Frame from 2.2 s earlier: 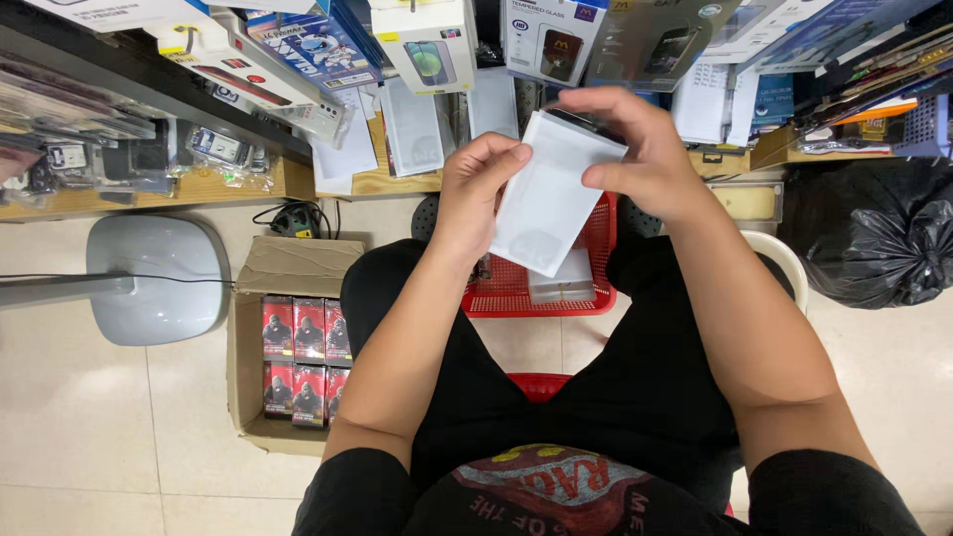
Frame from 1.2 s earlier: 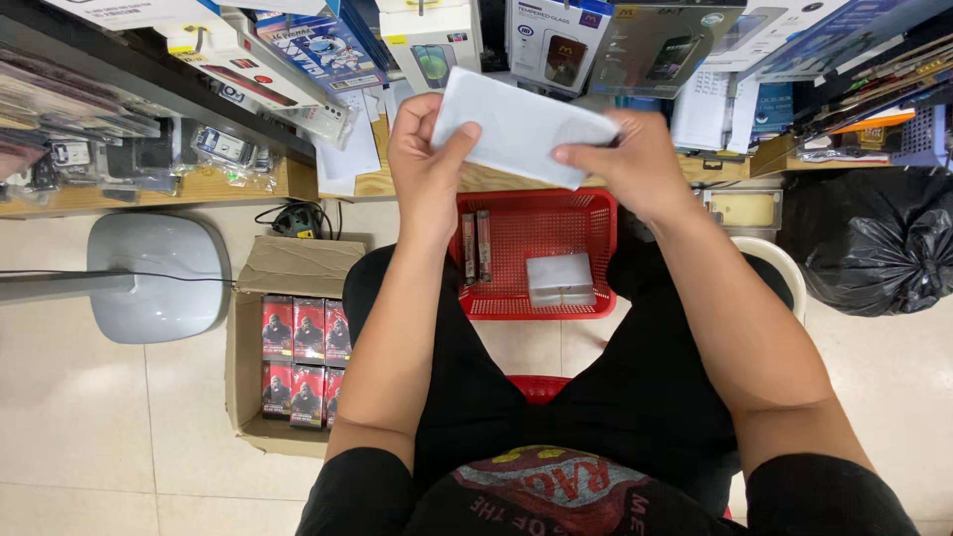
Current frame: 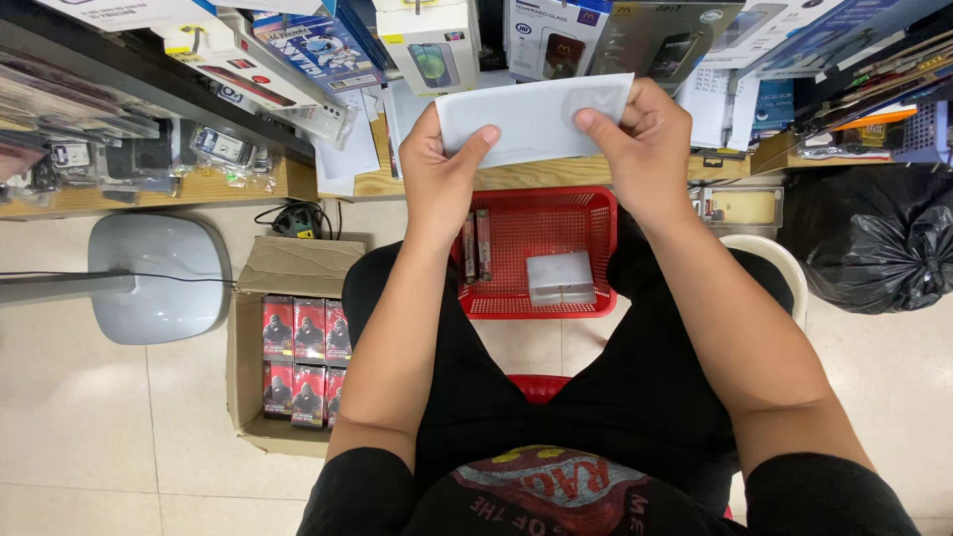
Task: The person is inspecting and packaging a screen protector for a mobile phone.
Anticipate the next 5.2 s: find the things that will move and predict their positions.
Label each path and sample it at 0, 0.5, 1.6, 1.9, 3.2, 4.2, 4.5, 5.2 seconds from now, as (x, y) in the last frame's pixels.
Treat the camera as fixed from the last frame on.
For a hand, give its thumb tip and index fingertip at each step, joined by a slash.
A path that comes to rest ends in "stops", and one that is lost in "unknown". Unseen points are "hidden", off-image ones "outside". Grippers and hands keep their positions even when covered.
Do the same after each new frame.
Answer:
white sleeve with a screen protector inside: (533, 121) (520, 121) (546, 128) (534, 121) (442, 155) (412, 128) stops
white paper sleeve: (491, 100) (491, 100) (491, 100) (491, 100) (491, 100) (491, 100) (484, 111) (490, 134)
left hand: (492, 128)/(480, 107) (484, 125)/(409, 61) (522, 142)/(483, 126) (492, 130)/(482, 110) (503, 146)/(504, 126) (636, 264)/(616, 280) (637, 270)/(615, 278) (672, 349)/(707, 314)
right hand: (581, 112)/(592, 98) (542, 185)/(570, 75) (548, 132)/(598, 110) (581, 115)/(584, 95) (466, 206)/(451, 191) (486, 154)/(515, 121) (490, 155)/(522, 115) (506, 153)/(510, 156)

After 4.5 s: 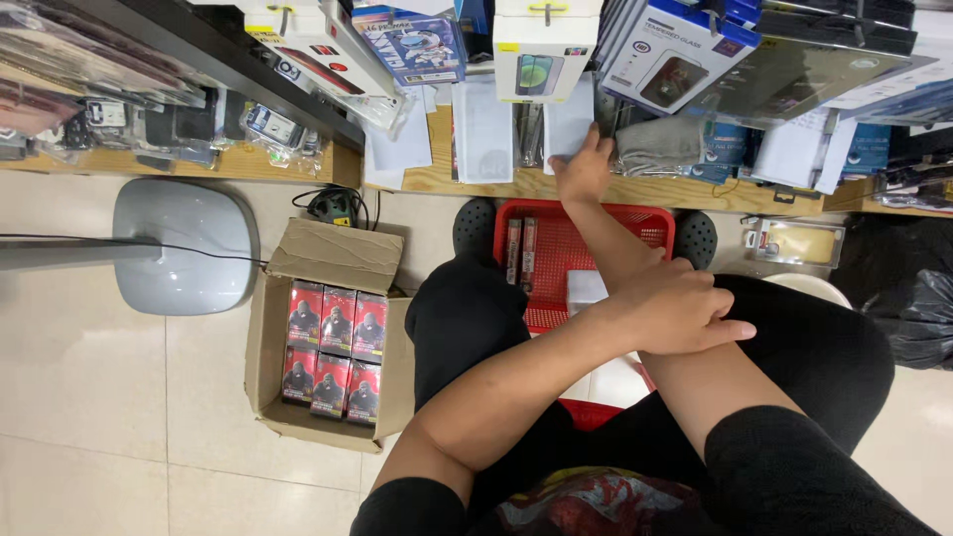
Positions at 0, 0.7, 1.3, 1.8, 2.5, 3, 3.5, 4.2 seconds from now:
white paper sleeve: (569, 122) (587, 155) (775, 156) (879, 120) (826, 142) (846, 128) (830, 130) (945, 145)
left hand: (751, 330)/(708, 327) (774, 417)/(819, 385) (783, 377)/(826, 337) (840, 380)/(890, 340) (802, 405)/(835, 394) (807, 398)/(827, 365) (810, 382)/(821, 342) (668, 268)/(652, 133)
right hand: (553, 162)/(595, 124) (581, 167)/(582, 169) (686, 156)/(672, 153) (743, 126)/(726, 121) (702, 137)/(687, 135) (713, 124)/(691, 111) (702, 129)/(680, 114) (780, 134)/(752, 128)

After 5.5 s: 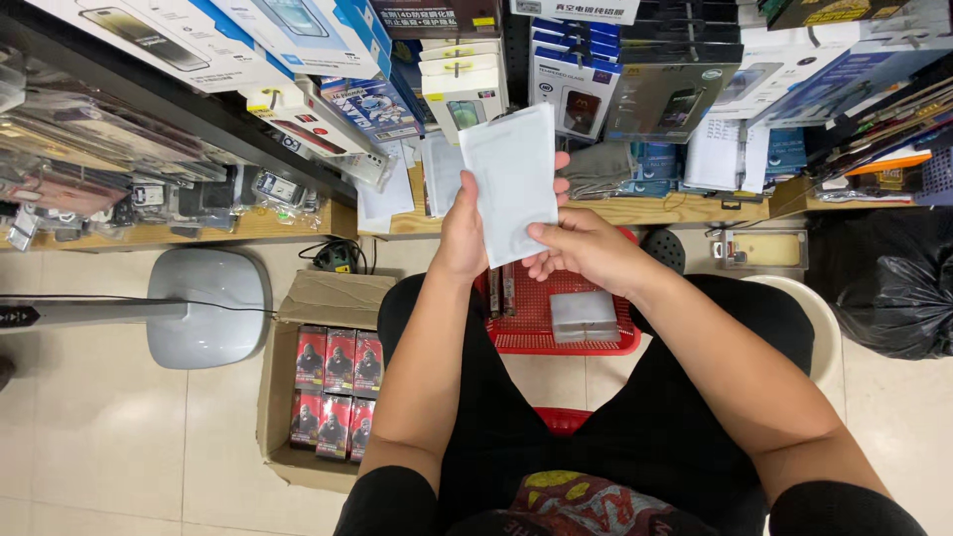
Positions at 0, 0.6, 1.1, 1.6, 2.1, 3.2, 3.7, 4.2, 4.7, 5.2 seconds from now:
white paper sleeve: (512, 185) (512, 190) (579, 236) (591, 245) (599, 260) (599, 275) (583, 265) (555, 213) (558, 217) (548, 213)
black screen protector with eagle logo: hidden (503, 108) (605, 159) (621, 174) (638, 173) (677, 169) (596, 232) (557, 207) (563, 214) (550, 207)
left hand: (464, 160)/(548, 153) (470, 173)/(547, 162) (546, 201)/(617, 212) (570, 208)/(629, 223) (562, 211)/(642, 235) (583, 218)/(652, 242) (557, 200)/(627, 213) (517, 191)/(587, 175) (522, 196)/(587, 194) (511, 192)/(547, 180)
right hand: (531, 227)/(522, 242) (540, 243)/(525, 226) (688, 111)/(679, 157) (635, 158)/(629, 163) (699, 151)/(623, 119) (796, 67)/(706, 82) (646, 127)/(587, 148) (663, 120)/(682, 181) (604, 207)/(604, 128) (572, 236)/(551, 159)

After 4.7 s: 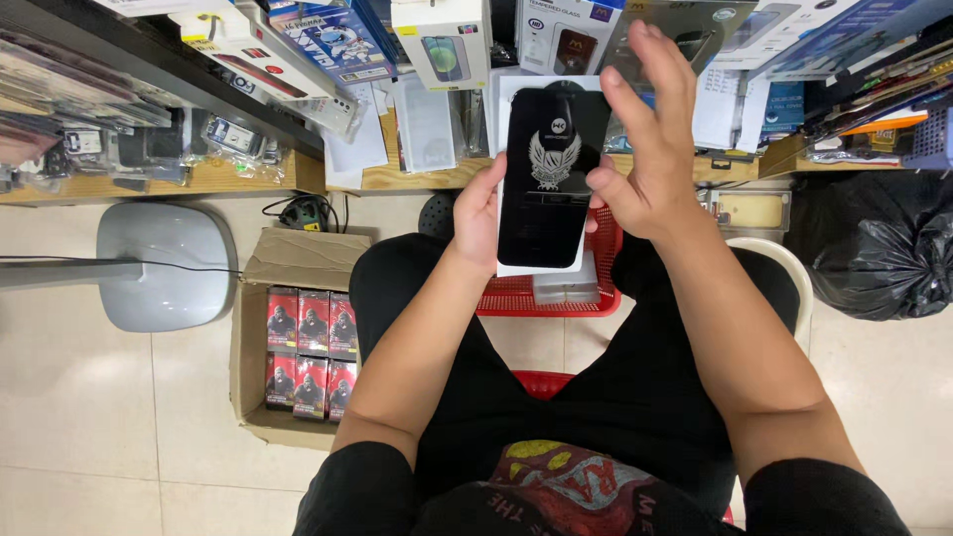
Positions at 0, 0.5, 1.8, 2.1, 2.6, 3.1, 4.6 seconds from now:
white paper sleeve: (545, 179) (534, 173) (519, 165) (547, 183) (484, 147) (520, 169) (538, 178)
black screen protector with eagle logo: (551, 176) (536, 167) (522, 159) (548, 183) (491, 139) (525, 161) (552, 178)
left hand: (505, 154)/(578, 153) (493, 148)/(534, 135) (481, 140)/(544, 132) (509, 161)/(571, 170) (441, 122)/(522, 109) (490, 143)/(538, 132) (515, 153)/(537, 122)
right hand: (601, 170)/(605, 75) (562, 203)/(540, 111) (544, 243)/(501, 170) (601, 184)/(580, 96) (490, 295)/(454, 235) (522, 248)/(484, 176) (559, 196)/(546, 105)

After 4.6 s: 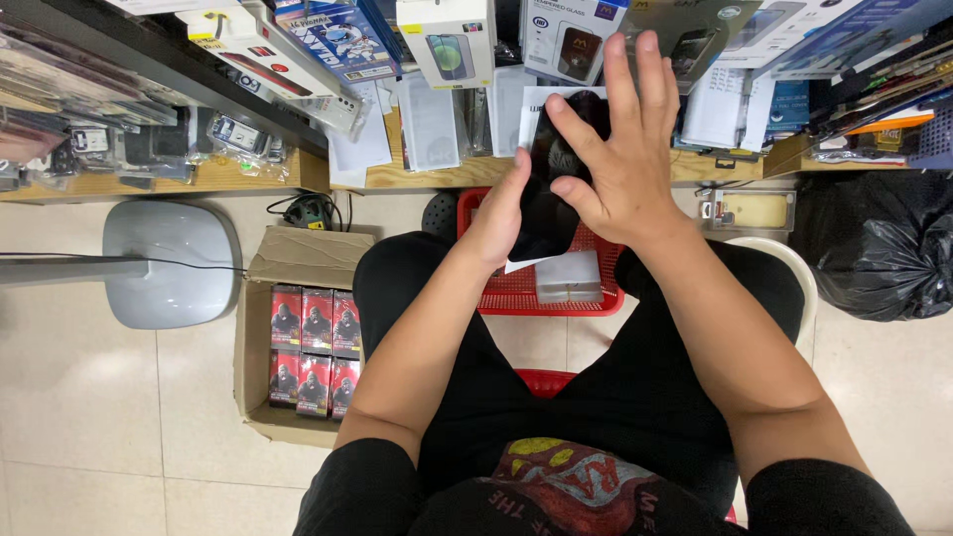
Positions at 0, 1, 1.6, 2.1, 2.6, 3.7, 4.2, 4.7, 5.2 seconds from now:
white paper sleeve: (542, 176) (510, 144) (442, 120) (449, 136) (460, 140) (456, 137) (461, 138) (522, 163) (521, 158)
black screen protector with eagle logo: (555, 176) (509, 151) (442, 120) (435, 124) (455, 131) (452, 129) (491, 131) (550, 159) (544, 164)
left hand: (519, 151)/(541, 120) (462, 120)/(526, 105) (390, 101)/(451, 64) (380, 103)/(443, 59) (400, 112)/(468, 79) (394, 105)/(462, 79) (461, 111)/(481, 82) (559, 178)/(545, 111) (557, 164)/(529, 93)
right hand: (562, 193)/(550, 102) (579, 176)/(550, 104) (542, 225)/(496, 173) (528, 237)/(495, 176) (498, 268)/(469, 210) (521, 254)/(490, 196) (526, 254)/(488, 196) (579, 204)/(532, 150) (597, 185)/(573, 107)

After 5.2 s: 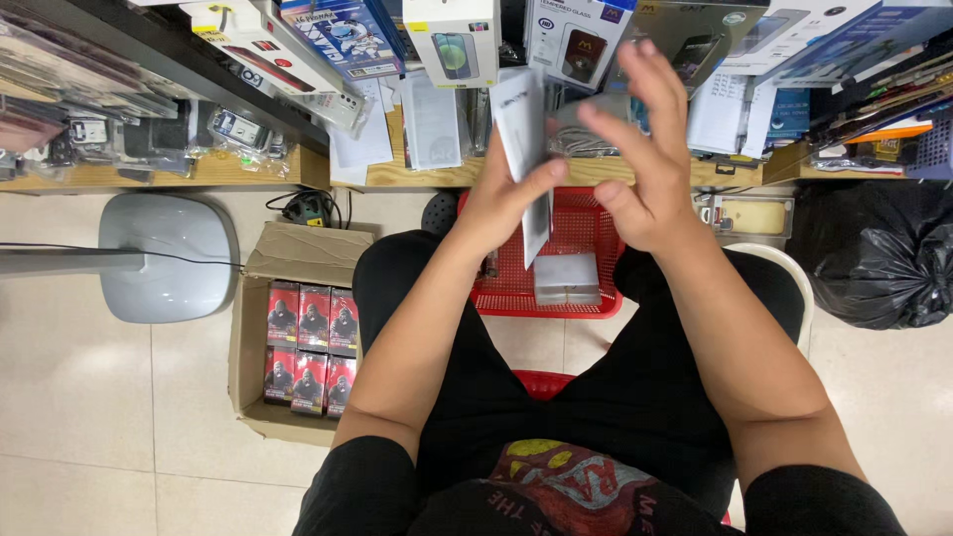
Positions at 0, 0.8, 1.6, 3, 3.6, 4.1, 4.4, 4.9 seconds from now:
white paper sleeve: (526, 161) (538, 168) (565, 177) (525, 156) (536, 161) stops
black screen protector with eagle logo: (548, 167) (558, 180) (587, 174) (643, 156) (625, 172) stops
left hand: (562, 167)/(535, 96) (574, 197)/(550, 105) (594, 245)/(570, 111) (560, 184)/(549, 111) (571, 192)/(549, 129) (574, 186)/(563, 132) (568, 183)/(554, 130) (567, 182)/(543, 124)
right hand: (602, 189)/(579, 110) (599, 205)/(544, 158) (653, 154)/(612, 82) (739, 98)/(633, 53) (710, 104)/(603, 90) (706, 90)/(604, 83) (710, 99)/(606, 85) (714, 103)/(607, 89)

